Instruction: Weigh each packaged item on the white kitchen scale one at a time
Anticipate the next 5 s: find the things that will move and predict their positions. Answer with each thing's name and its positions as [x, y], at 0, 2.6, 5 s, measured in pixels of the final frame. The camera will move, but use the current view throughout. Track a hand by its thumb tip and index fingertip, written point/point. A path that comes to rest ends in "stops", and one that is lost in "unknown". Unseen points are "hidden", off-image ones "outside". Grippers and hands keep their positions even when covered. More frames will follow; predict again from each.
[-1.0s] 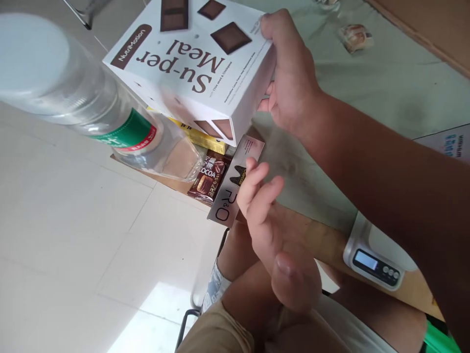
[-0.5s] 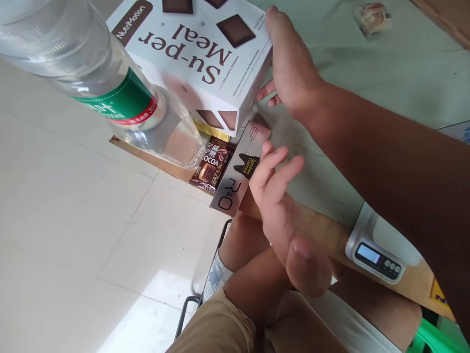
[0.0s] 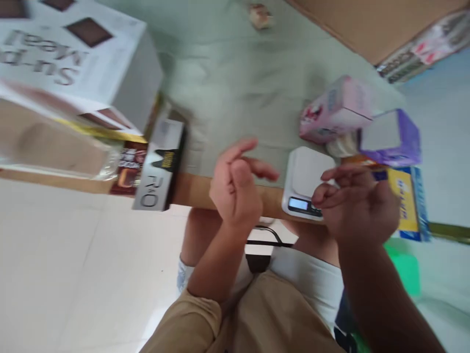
yellow WATER box: [400, 199] [400, 199] [331, 169]
right hand: [386, 176]/[337, 173] [396, 219]/[379, 186] unknown

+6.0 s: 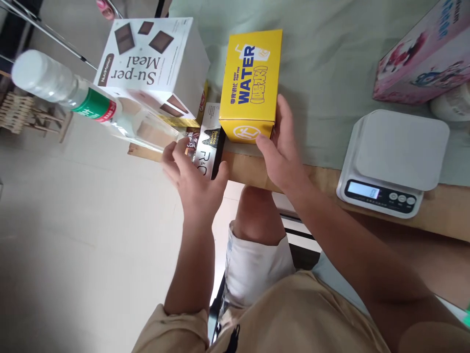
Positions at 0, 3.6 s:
left hand: [219, 170]/[191, 138] [403, 226]/[384, 178]
right hand: [253, 135]/[269, 92] outside

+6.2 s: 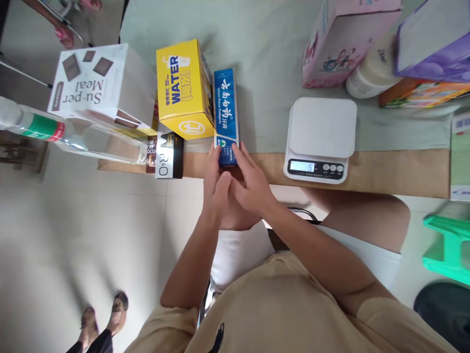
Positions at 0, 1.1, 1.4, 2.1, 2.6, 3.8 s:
green and white toothpaste box: [461, 155] [461, 155] outside [415, 131] [349, 114] [358, 119]
left hand: [223, 175]/[219, 146] outside outside [442, 275]/[420, 173] [352, 196]/[342, 141] [317, 155]/[309, 120]
right hand: [219, 177]/[227, 144] outside [456, 201]/outside [376, 219]/[426, 177] [330, 186]/[359, 143] [371, 195]/[386, 167]

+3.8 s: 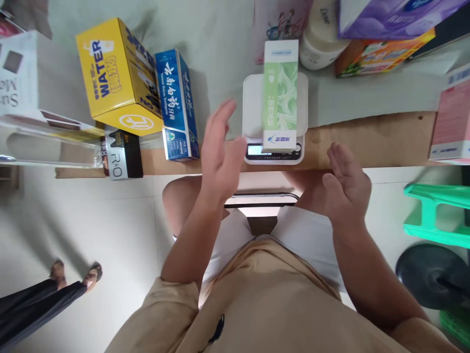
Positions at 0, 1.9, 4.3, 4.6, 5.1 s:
green and white toothpaste box: [280, 95] [155, 104] [164, 105] stops
pink and white toothpaste box: [452, 116] [452, 116] [255, 96] [263, 87] [270, 92]
left hand: [242, 140]/[241, 102] [64, 128]/[103, 100] [272, 139]/[276, 137] [273, 132]/[271, 120] [242, 110]/[250, 106]
right hand: [323, 174]/[336, 145] [177, 182]/[164, 140] [272, 161]/[284, 113] [271, 163]/[287, 117] [291, 164]/[299, 122]

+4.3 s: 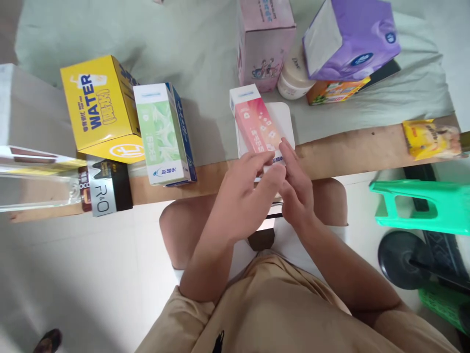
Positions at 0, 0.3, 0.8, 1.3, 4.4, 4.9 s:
pink and white toothpaste box: [256, 126] [263, 119] [146, 114] stops
purple tissue pack: [351, 39] [351, 39] [351, 39] [351, 39] [370, 55] [404, 60]
left hand: [280, 163]/[278, 159] [277, 156]/[271, 144] [249, 139]/[249, 132] [210, 124]/[221, 133] outside/[355, 27] unknown
right hand: [275, 179]/[281, 139] [274, 181]/[286, 142] [291, 179]/[293, 144] [321, 175]/[324, 144] unknown

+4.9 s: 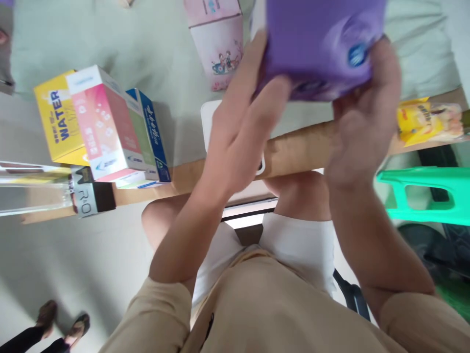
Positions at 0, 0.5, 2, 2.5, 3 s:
purple tissue pack: [322, 47] [218, 121] [216, 119] [140, 103] [156, 105]
right hand: [339, 127]/[372, 47] [251, 159]/[255, 116] [269, 161]/[278, 133] unknown

